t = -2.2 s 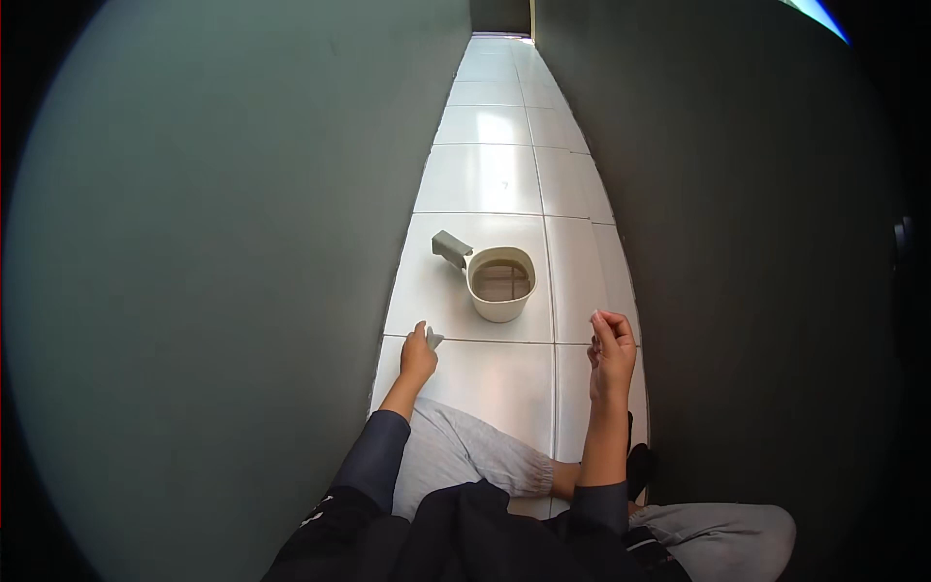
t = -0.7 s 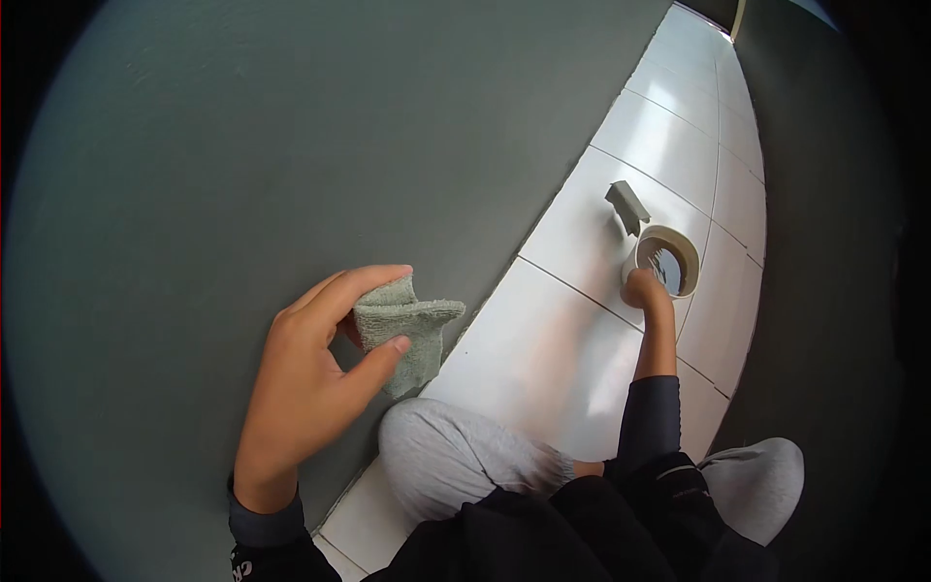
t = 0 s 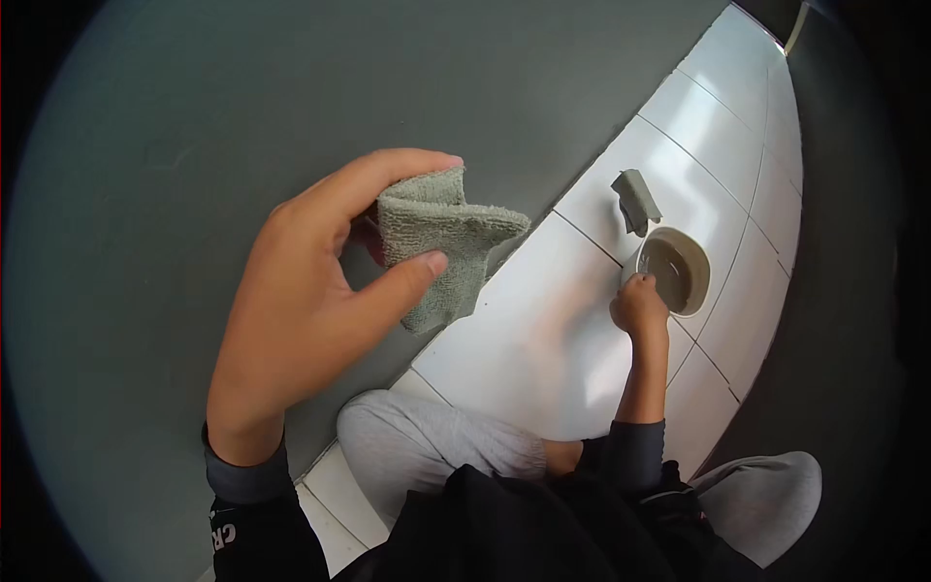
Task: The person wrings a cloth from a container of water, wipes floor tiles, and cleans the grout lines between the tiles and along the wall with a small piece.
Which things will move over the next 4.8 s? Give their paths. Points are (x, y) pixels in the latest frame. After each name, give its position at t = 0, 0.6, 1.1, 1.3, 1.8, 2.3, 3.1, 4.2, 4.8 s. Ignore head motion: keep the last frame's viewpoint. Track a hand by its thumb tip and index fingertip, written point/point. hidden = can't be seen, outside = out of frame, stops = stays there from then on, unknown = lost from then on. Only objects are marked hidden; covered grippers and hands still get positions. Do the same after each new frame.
folded grey-green cloth: (448, 247) (472, 338) (505, 389) (548, 322) (523, 311) (528, 317) (528, 316) (528, 321) (524, 328)
small white scrubbing piece: hidden hidden hidden (648, 261) (554, 242) (551, 216) (550, 213) hidden hidden
left hand: (425, 265)/(443, 173) (465, 344)/(499, 262) (517, 380)/(528, 351) (546, 312)/(554, 296) (544, 319)/(549, 291) (533, 320)/(537, 304) (531, 316)/(537, 302) (528, 304)/(535, 305) (528, 308)/(530, 311)
right hand: (622, 298)/(635, 286) (663, 284)/(672, 283) (665, 287)/(668, 280) (651, 266)/(652, 261) (556, 246)/(557, 240) (555, 222)/(557, 219) (553, 221)/(554, 217) stops

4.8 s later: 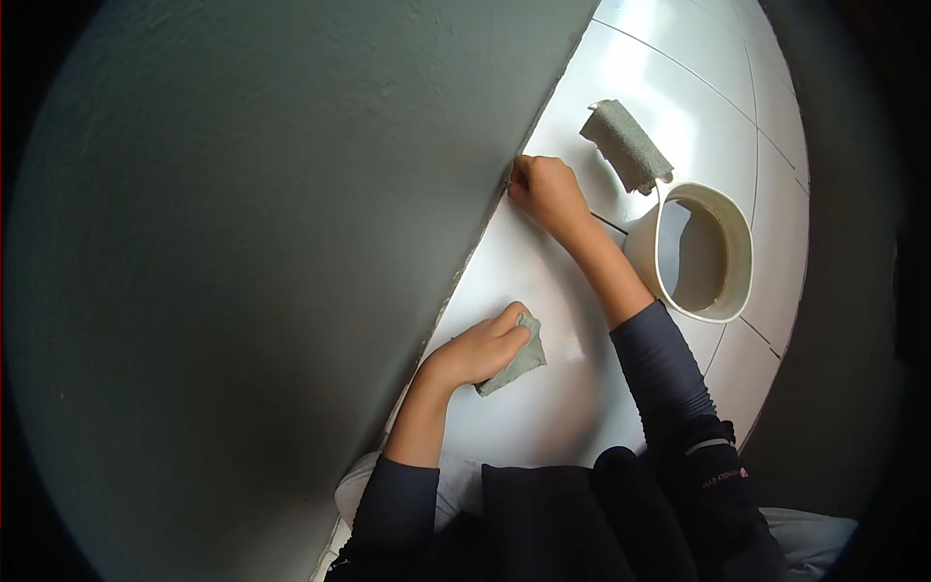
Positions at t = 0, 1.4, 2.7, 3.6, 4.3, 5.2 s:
folded grey-green cloth: (519, 355) (519, 353) (512, 362) (505, 366) stops
left hand: (519, 329)/(522, 326) (520, 328)/(523, 324) (520, 334)/(512, 333) (517, 336)/(508, 334) stops
right hand: (513, 193)/(517, 188) (522, 183)/(520, 181) (520, 191)/(521, 192) (505, 214)/(507, 212) (503, 219)/(502, 217) (505, 207)/(504, 206)

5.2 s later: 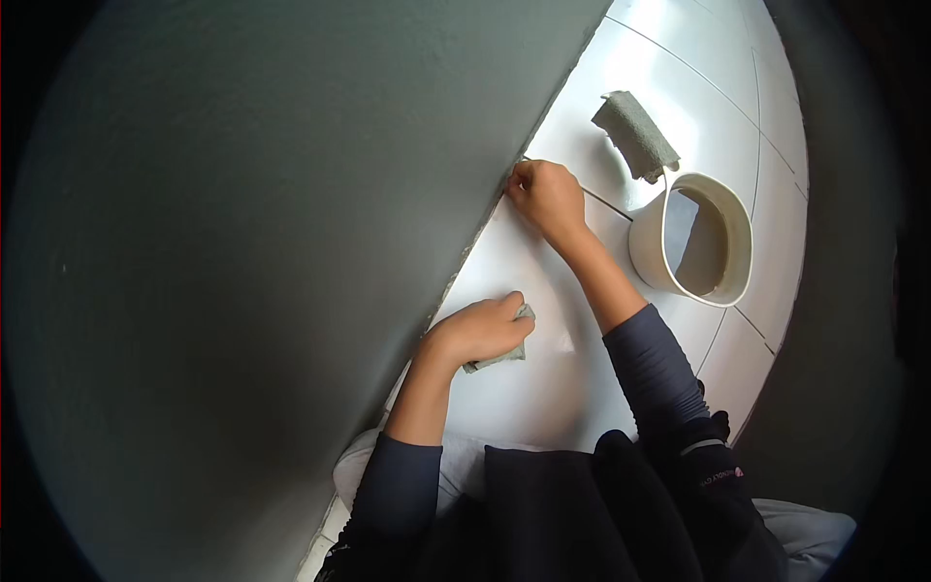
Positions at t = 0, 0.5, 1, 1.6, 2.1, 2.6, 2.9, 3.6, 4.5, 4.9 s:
folded grey-green cloth: (508, 348) (510, 349) (509, 349) (511, 351) (509, 351) (493, 337) (447, 370) stops
small white scrubbing piece: hidden (515, 170) (543, 231) (525, 197) (511, 206) (496, 216) hidden hidden hidden hidden
left hand: (525, 322)/(510, 315) (528, 322)/(512, 315) (528, 322)/(510, 320) (529, 324)/(511, 323) (527, 322)/(511, 319) (508, 353)/(490, 322) (446, 389)/(440, 359) (449, 372)/(444, 343) stops
right hand: (517, 187)/(516, 186) (526, 171)/(526, 170) (556, 238)/(554, 233) (536, 194)/(532, 193) (528, 158)/(528, 158) (505, 217)/(503, 213) (506, 206)/(505, 204) (487, 235)/(490, 235) (499, 218)/(502, 219) (496, 220)/(500, 220)

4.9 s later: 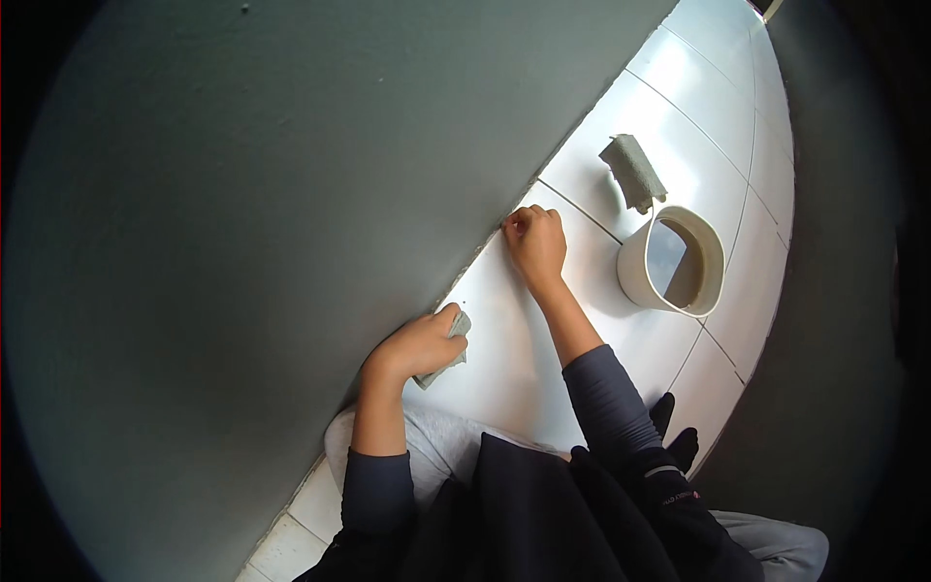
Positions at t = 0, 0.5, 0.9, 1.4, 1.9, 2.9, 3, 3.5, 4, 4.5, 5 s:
small white scrubbing piece: hidden (487, 252) (499, 248) (495, 235) (464, 275) (489, 248) (479, 268) (487, 245) (461, 280) (495, 238) (480, 263)
right hand: (510, 225)/(513, 225) (496, 251)/(498, 252) (509, 248)/(510, 247) (502, 234)/(506, 237) (474, 273)/(477, 271) (496, 249)/(498, 250) (489, 266)/(492, 268) (494, 244)/(497, 245) (470, 275)/(474, 274) (500, 241)/(502, 241) (485, 266)/(486, 266)

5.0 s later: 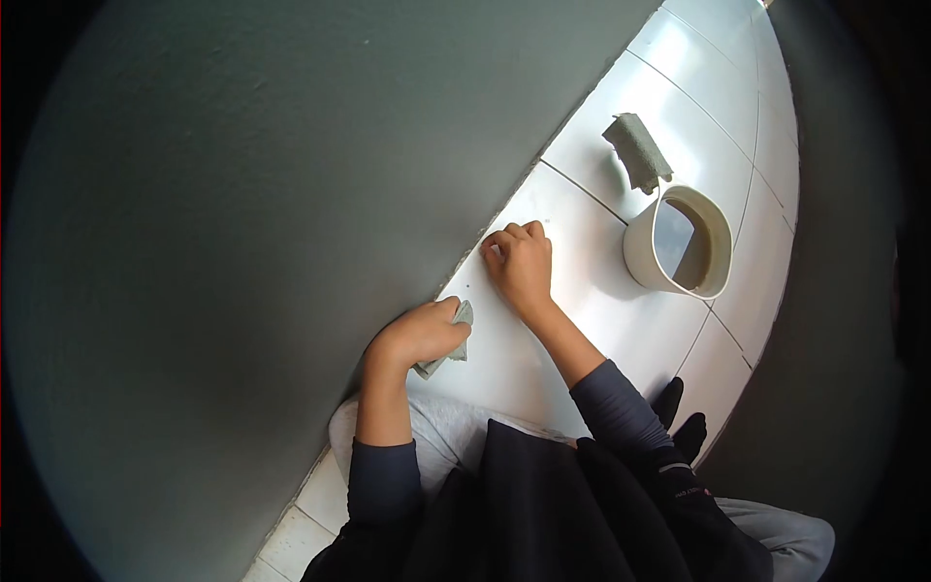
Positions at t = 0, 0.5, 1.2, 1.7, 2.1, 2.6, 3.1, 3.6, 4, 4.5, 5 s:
small white scrubbing piece: (483, 246) (540, 162) (454, 277) (461, 263) (456, 269) (460, 267) (476, 240) (471, 256) (462, 292) (498, 260) (526, 205)
left hand: (461, 327)/(448, 324) (461, 327)/(448, 326) (455, 352)/(444, 353) (454, 352)/(442, 351) (454, 348)/(442, 347) stops
right hand: (488, 249)/(489, 248) (546, 165)/(548, 163) (459, 282)/(461, 278) (466, 266)/(467, 262) (464, 273)/(464, 270) (471, 265)/(473, 265) (486, 243)/(486, 240) (478, 260)/(478, 258) (470, 294)/(472, 292) (505, 260)/(509, 257) (533, 205)/(536, 203)

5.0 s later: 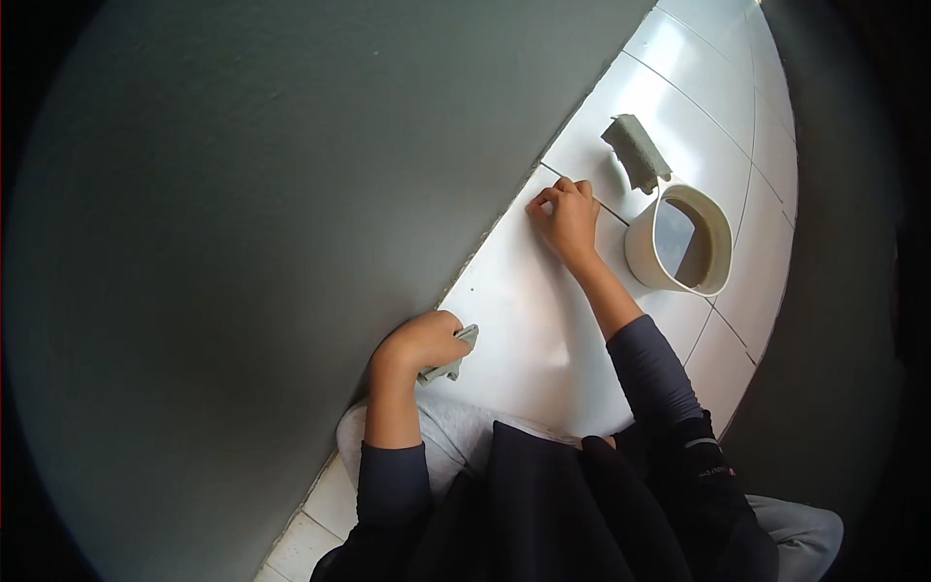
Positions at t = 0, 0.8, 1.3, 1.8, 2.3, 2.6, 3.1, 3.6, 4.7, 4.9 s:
folded grey-green cloth: (451, 359) (450, 360) (455, 339) (410, 398) (297, 547) (305, 536) (302, 517) (328, 506) (405, 411) (403, 411)
small white scrubbing piece: (528, 208) (541, 166) (578, 281) (692, 302) (637, 281) hidden hidden hidden hidden hidden
left hand: (460, 347)/(448, 353) (457, 348)/(449, 353) (466, 331)/(461, 322) (415, 403)/(421, 357) (294, 551)/(305, 516) (308, 541)/(319, 500) (307, 534)/(315, 487) (324, 515)/(335, 472) (406, 404)/(400, 397) (405, 405)/(399, 399)
right hand: (535, 208)/(538, 206) (548, 171)/(550, 169) (582, 284)/(587, 282) (695, 304)/(692, 302) (635, 289)/(633, 266) (684, 234)/(688, 223) (661, 236)/(653, 233) (684, 238)/(683, 228) (436, 321)/(437, 315) (448, 301)/(450, 297)

